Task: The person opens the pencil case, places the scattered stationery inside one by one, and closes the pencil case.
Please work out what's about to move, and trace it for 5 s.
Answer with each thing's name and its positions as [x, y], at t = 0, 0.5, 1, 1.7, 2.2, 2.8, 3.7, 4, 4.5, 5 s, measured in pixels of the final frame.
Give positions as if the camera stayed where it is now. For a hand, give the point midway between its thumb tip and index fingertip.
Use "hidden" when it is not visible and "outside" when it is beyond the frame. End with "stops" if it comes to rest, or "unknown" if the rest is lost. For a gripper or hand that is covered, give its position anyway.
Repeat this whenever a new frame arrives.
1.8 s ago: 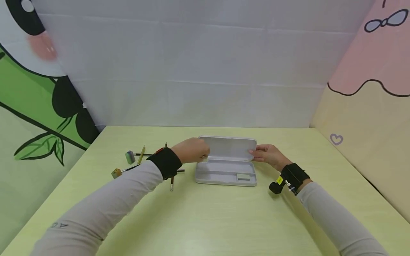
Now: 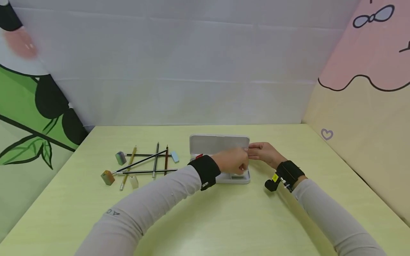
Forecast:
light blue eraser: [175, 157] [175, 157] [175, 157] [175, 157] [175, 157] [175, 157] [176, 159] [177, 159] [185, 158] [197, 159]
left hand: [237, 171] [234, 172] [232, 174] [228, 172] [209, 165] [170, 155] [170, 154] [171, 154] [176, 155] [189, 160]

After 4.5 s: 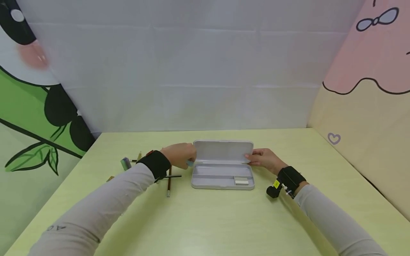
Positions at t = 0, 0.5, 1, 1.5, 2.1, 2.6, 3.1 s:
light blue eraser: [190, 164] [202, 165] [229, 168] [245, 173] [246, 177] stops
left hand: [181, 161] [195, 166] [224, 171] [237, 174] [237, 179] stops

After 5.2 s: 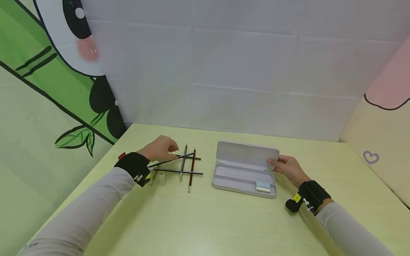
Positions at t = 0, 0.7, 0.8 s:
left hand: [173, 155] [164, 155] [164, 155]

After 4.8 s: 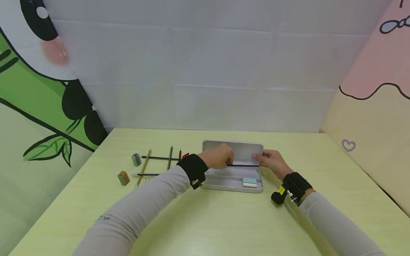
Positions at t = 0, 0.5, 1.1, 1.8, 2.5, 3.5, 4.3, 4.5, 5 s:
dark navy pencil: [231, 165] [232, 169] [233, 173] [233, 176] hidden hidden hidden hidden hidden
left hand: [222, 163] [224, 167] [224, 171] [224, 174] [221, 173] [180, 158] [172, 152] [171, 151] [169, 156]
right hand: [247, 154] [247, 154] [247, 154] [247, 154] [247, 154] [248, 147] stops

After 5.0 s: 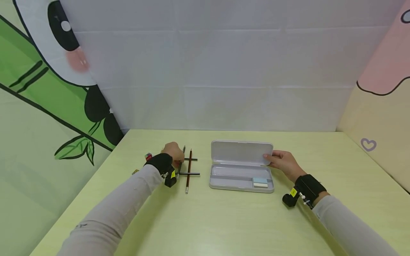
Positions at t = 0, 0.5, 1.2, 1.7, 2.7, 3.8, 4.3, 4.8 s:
black and silver striped pencil: [181, 162] [180, 161] [177, 139] [195, 130] [232, 149] [240, 166] [241, 174] [240, 174]
left hand: [176, 159] [175, 160] [173, 139] [190, 133] [225, 152] [232, 169] stops

